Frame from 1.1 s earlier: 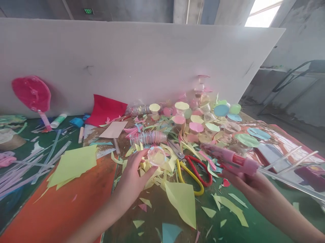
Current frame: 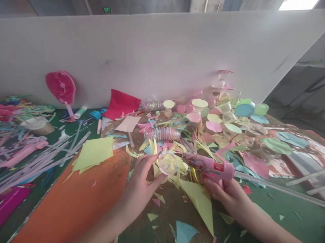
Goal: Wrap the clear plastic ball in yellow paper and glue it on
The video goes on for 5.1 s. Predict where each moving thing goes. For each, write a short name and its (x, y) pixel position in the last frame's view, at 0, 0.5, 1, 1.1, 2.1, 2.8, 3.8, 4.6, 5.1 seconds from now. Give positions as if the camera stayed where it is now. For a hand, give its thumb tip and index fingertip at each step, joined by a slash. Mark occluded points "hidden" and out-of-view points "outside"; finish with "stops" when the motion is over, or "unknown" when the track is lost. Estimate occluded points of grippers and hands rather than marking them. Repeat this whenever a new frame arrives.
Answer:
small clear plastic cup: (168, 164) (168, 165) (168, 165) (168, 165) (162, 157) (159, 154) (168, 161) (168, 162) (171, 167)
pink hot glue gun: (212, 167) (211, 167) (212, 167) (212, 167) (212, 169) (210, 168) (209, 177) (208, 176) (209, 173)
left hand: (161, 170)/(161, 159) (160, 170)/(163, 158) (160, 171)/(162, 158) (161, 172)/(162, 158) (157, 164)/(154, 154) (155, 161)/(152, 152) (162, 170)/(161, 157) (163, 170)/(162, 158) (164, 172)/(164, 160)
right hand: (202, 177)/(194, 172) (202, 178)/(196, 182) (201, 176)/(190, 166) (200, 175)/(190, 166) (203, 181)/(196, 183) (203, 179)/(205, 192) (203, 189)/(194, 184) (200, 186)/(187, 173) unknown

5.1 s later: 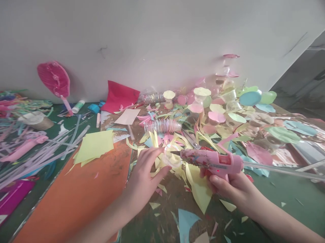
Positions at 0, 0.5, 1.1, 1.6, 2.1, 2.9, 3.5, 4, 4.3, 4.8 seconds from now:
small clear plastic cup: (171, 159) (175, 162) (175, 161) (175, 160) (165, 150) (166, 151) (167, 153) (174, 157) hidden hidden
pink hot glue gun: (212, 163) (213, 159) (213, 158) (213, 156) (214, 155) (215, 154) (219, 155) stops
yellow paper piece: (200, 188) (200, 188) (200, 188) (200, 188) (200, 188) (200, 188) (190, 173) (201, 178) (181, 162) (176, 164)
left hand: (164, 164)/(165, 152) (168, 167)/(169, 154) (167, 168)/(171, 153) (166, 166)/(169, 153) (160, 158)/(159, 147) (160, 159)/(159, 148) (161, 160)/(160, 149) (166, 166)/(167, 152) (164, 174)/(171, 156) (165, 175)/(172, 157)

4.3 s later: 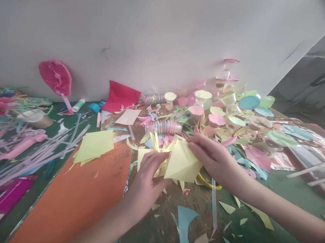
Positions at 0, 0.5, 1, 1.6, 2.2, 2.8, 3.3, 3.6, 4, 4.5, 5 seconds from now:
yellow paper piece: (183, 163) (178, 165) (179, 166) (178, 167) (175, 165) (175, 175) (172, 181) (171, 183) (170, 183) stops
left hand: (165, 175)/(172, 157) (165, 176)/(172, 158) (168, 174)/(171, 160) (164, 177)/(171, 163) (168, 173)/(171, 159) (169, 175)/(167, 167) (172, 180)/(169, 175) (173, 180)/(170, 174) (174, 182)/(170, 173) (165, 177)/(171, 170) (167, 176)/(172, 173)
right hand: (190, 144)/(187, 152) (181, 142)/(179, 147) (180, 144)/(178, 148) (177, 145)/(175, 150) (177, 152)/(171, 152) (213, 162)/(194, 151) (216, 159)/(200, 150) (212, 161)/(198, 154) (207, 164)/(194, 162) (202, 169)/(191, 169) (201, 169)/(192, 170)

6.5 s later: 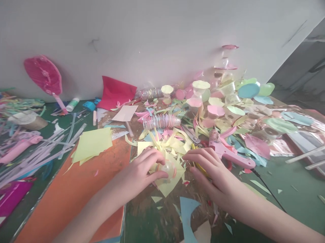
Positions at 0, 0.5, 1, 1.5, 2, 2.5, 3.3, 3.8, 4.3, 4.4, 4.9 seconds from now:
small clear plastic cup: (167, 171) (165, 171) (164, 172) (166, 172) (166, 159) (173, 161) (175, 173) (161, 152) stops
pink hot glue gun: (218, 147) (218, 147) (218, 147) (218, 147) (218, 147) (218, 147) (218, 147) (217, 148) (241, 151) (251, 150) (263, 157)
yellow paper piece: (169, 175) (166, 179) (166, 182) (168, 178) (172, 157) (178, 159) (175, 163) (164, 151) stops
left hand: (168, 172)/(162, 170) (163, 165)/(165, 167) (168, 177)/(168, 164) (167, 175)/(164, 164) (162, 166)/(164, 151) (166, 173)/(169, 159) (172, 183)/(173, 160) (156, 150)/(158, 138) stops
right hand: (192, 168)/(182, 165) (179, 175)/(166, 165) (178, 176)/(165, 165) (187, 167)/(177, 163) (190, 160)/(179, 155) (181, 176)/(176, 156) (182, 182)/(176, 165) (233, 162)/(226, 150) (257, 162)/(247, 153) (268, 162)/(258, 152) (281, 172)/(272, 163)

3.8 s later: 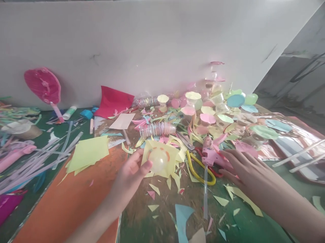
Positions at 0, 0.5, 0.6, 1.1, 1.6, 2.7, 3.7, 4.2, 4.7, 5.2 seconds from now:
small clear plastic cup: (158, 160) (158, 160) (158, 160) (159, 159) (160, 157) hidden (152, 156) (153, 155) (150, 154) (147, 153)
pink hot glue gun: (210, 155) (231, 157) (241, 156) (253, 163) stops
yellow paper piece: (160, 159) (161, 159) (161, 159) (161, 158) (162, 156) hidden (155, 152) (155, 152) (153, 153) (150, 154)
scissors with yellow and red handles: (194, 159) (194, 159) (194, 159) (194, 159) (194, 159) (200, 156) (193, 172) (193, 171) (192, 170) (196, 174)
right hand: (225, 167)/(220, 157) (247, 167)/(238, 158) (257, 167)/(248, 158) (271, 176)/(262, 168) (211, 165)/(208, 162) (190, 159)/(194, 164) (185, 183)/(193, 183) (184, 180)/(196, 182) (184, 181)/(199, 181) (188, 181)/(204, 189)

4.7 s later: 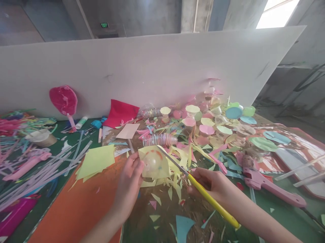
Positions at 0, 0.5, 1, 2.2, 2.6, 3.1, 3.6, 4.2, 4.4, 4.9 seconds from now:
small clear plastic cup: (152, 163) (150, 162) (150, 165) (156, 168) (157, 169) (160, 171) (160, 169) (161, 166) (158, 165) (161, 166)
yellow paper piece: (155, 162) (152, 163) (153, 165) (158, 168) (159, 169) (162, 173) (160, 170) (161, 166) (158, 163) (162, 164)
scissors with yellow and red handles: (192, 180) (195, 184) (198, 186) (196, 183) (195, 182) (196, 184) (198, 184) (198, 182) (199, 185) (201, 184)
right hand: (184, 190)/(199, 191) (187, 190)/(203, 199) (194, 207)/(206, 198) (187, 192)/(204, 199) (185, 195)/(197, 201) (190, 200)/(195, 200) (188, 202)/(199, 206) (187, 193)/(202, 201) (192, 200)/(195, 199) (191, 195)/(197, 198)

